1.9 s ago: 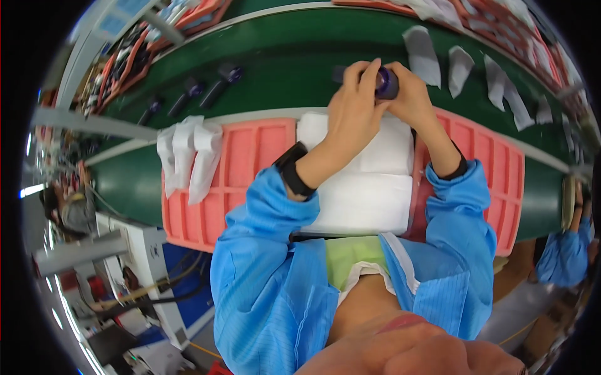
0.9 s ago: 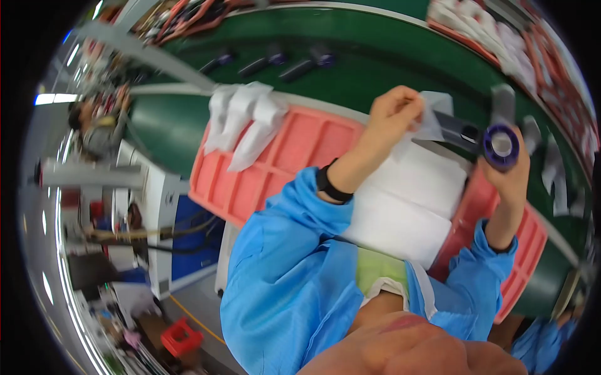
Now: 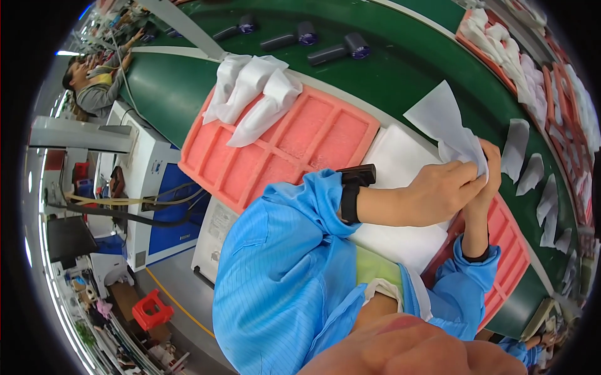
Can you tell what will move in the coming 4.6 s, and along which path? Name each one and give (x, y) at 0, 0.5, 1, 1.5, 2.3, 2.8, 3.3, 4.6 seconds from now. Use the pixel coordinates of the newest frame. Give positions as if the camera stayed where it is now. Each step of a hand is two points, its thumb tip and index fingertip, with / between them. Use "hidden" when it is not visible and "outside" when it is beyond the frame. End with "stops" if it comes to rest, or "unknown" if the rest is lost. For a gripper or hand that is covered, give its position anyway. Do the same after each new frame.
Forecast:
dark gray and purple handheld fan: (467, 155) (462, 148) (468, 136) (457, 138) (500, 118) stops
dark gray and purple handheld fan: (343, 50) (343, 50) (343, 50) (343, 50) (470, 137) (496, 143) (526, 183) (453, 148)
translucent white sleeve bag: (449, 127) (477, 138) (474, 141) (459, 143) (498, 117) stops
translucent white sleeve bag: hidden hidden hidden hidden hidden hidden (430, 161) (433, 143)
left hand: (467, 191)/(483, 184) (458, 175)/(474, 150) (463, 161)/(461, 148) (452, 132)/(446, 122) (444, 135)/(446, 119) (434, 192)/(433, 181) (438, 147)/(432, 149) (440, 169)/(464, 134)
right hand: (463, 159)/(479, 140) (452, 169)/(469, 132) (445, 153)/(454, 139) (444, 162)/(443, 143) (459, 135)/(464, 124) (473, 140)/(495, 126) (499, 193)/(519, 159) (427, 166)/(443, 131)

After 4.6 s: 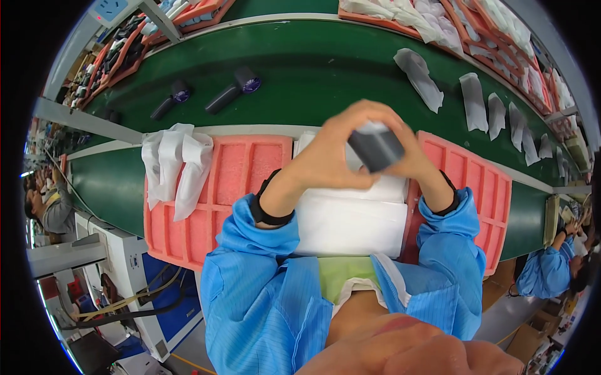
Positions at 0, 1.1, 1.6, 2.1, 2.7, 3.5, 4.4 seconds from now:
dark gray and purple handheld fan: (376, 147) (375, 107) (362, 120) (359, 114) (377, 105) (458, 84) (458, 84)
dark gray and purple handheld fan: (237, 87) (237, 87) (237, 87) (237, 87) (237, 87) (343, 95) (440, 106)
translucent white sleeve bag: (366, 136) (381, 116) (364, 126) (361, 115) (377, 103) (458, 85) (458, 85)
left hand: (380, 165)/(390, 116) (367, 120)/(358, 111) (358, 108)/(348, 110) (325, 84)/(336, 98) (363, 122)/(352, 114) (323, 109)/(321, 94) (374, 154)/(369, 148)
right hand: (370, 162)/(370, 119) (375, 137)/(377, 117) (386, 134)/(382, 122) (397, 131)/(386, 110) (385, 123)/(391, 107) (375, 107)/(378, 90) (431, 120)/(442, 85)

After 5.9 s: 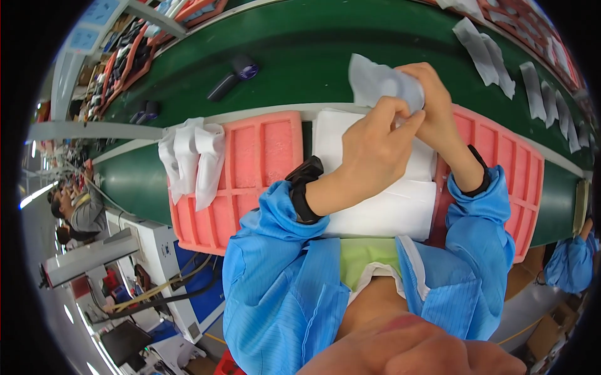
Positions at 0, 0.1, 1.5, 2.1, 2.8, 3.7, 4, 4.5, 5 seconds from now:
dark gray and purple handheld fan: (398, 91) (405, 89) (373, 76) (488, 63) stops
dark gray and purple handheld fan: (236, 75) (236, 75) (236, 75) (362, 66) (410, 71) (431, 79) (404, 80) (394, 92) (393, 87)
translucent white sleeve bag: (380, 83) (388, 82) (375, 76) (488, 64) stops
translucent white sleeve bag: hidden hidden hidden hidden hidden (367, 103) (337, 77) (346, 60) (340, 70)
left hand: (407, 136)/(420, 111) (404, 132)/(412, 91) (332, 59)/(325, 58) (331, 86)/(334, 67) (412, 152)/(410, 142) (363, 80)/(363, 82) (336, 65)/(341, 70) (360, 75)/(356, 72) (347, 67)/(351, 65)
right hand: (398, 107)/(400, 71) (400, 103)/(406, 67) (400, 105)/(400, 86) (386, 86)/(387, 68) (404, 85)/(415, 59) (439, 102)/(434, 59) (413, 101)/(411, 64) (400, 109)/(401, 75) (397, 105)/(403, 73)

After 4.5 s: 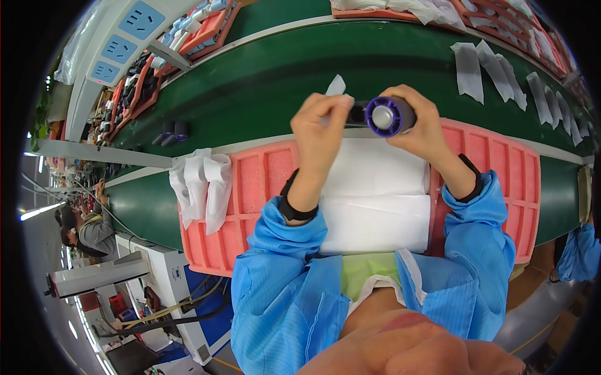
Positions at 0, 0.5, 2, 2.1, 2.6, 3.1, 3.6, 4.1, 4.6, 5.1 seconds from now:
dark gray and purple handheld fan: (377, 114) (377, 109) (373, 114) (371, 105) (376, 86) (450, 62) stops
dark gray and purple handheld fan: (177, 132) (177, 132) (177, 132) (177, 132) (177, 132) (177, 132) (203, 128) (341, 84) (455, 73) (429, 86)
translucent white sleeve bag: (335, 90) (331, 99) (381, 104) (380, 103) (378, 87) (451, 64) stops
left hand: (349, 102)/(345, 100) (337, 96)/(341, 94) (380, 126)/(370, 114) (383, 127)/(373, 117) (338, 94)/(332, 92) (241, 53)/(236, 48) (197, 128)/(194, 125) (314, 94)/(317, 76) (404, 156)/(398, 136) (390, 147)/(385, 143)
right hand: (389, 130)/(385, 98) (386, 126)/(387, 95) (378, 125)/(377, 100) (378, 122)/(377, 99) (394, 106)/(396, 99) (414, 83)/(408, 71) (399, 94)/(393, 84) (371, 106)/(367, 84) (413, 80)/(426, 52) (409, 101)/(417, 63)

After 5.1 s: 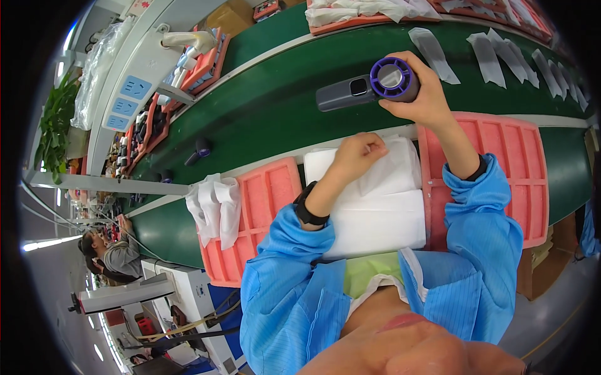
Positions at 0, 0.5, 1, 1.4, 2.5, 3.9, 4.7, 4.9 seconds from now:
dark gray and purple handheld fan: (376, 85) (371, 97) (350, 122) (356, 116) (336, 116) (341, 107) (342, 120) (341, 125)
translucent white sleeve bag: (385, 167) (334, 138) (330, 115) (345, 109) (357, 107) (361, 109) (356, 122) (354, 126)
left hand: (385, 152)/(380, 148) (318, 115)/(320, 115) (347, 124)/(350, 123) (364, 140)/(356, 114) (339, 125)/(322, 103) (343, 125)/(325, 113) (331, 112)/(326, 111) (323, 112)/(320, 114)
right hand: (385, 102)/(385, 63) (394, 110)/(385, 73) (363, 133)/(349, 107) (363, 129)/(353, 99) (372, 122)/(363, 101) (359, 132)/(361, 116) (377, 131)/(370, 116) (375, 134)/(368, 117)

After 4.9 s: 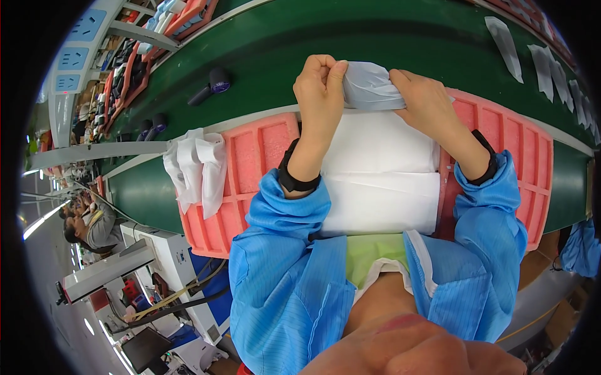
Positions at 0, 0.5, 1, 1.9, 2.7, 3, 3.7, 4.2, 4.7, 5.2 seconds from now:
dark gray and purple handheld fan: (368, 85) (359, 81) (385, 68) (372, 74) (504, 34) stops
dark gray and purple handheld fan: (213, 85) (213, 85) (213, 85) (213, 85) (337, 52) (415, 44) (438, 40) (421, 75) (393, 71) (399, 65)
translucent white sleeve bag: (371, 86) (364, 80) (388, 65) (384, 69) (505, 36) stops
translucent white sleeve bag: hidden hidden hidden hidden hidden hidden (390, 122) (364, 85) (337, 58) (387, 61)
left hand: (343, 65)/(338, 66) (329, 49)/(333, 46) (382, 81)/(364, 68) (353, 68)/(346, 59) (313, 69)/(316, 52) (412, 106)/(406, 91) (396, 108)/(389, 107) (347, 63)/(348, 68) (370, 71)/(372, 74) (407, 120)/(417, 108)
right hand: (397, 101)/(394, 81) (382, 102)/(378, 77) (382, 91)/(382, 78) (399, 98)/(395, 72) (389, 70)/(389, 47) (415, 59)/(419, 31) (436, 62)/(443, 25) (435, 94)/(429, 47) (399, 83)/(400, 48) (396, 79)/(400, 40)

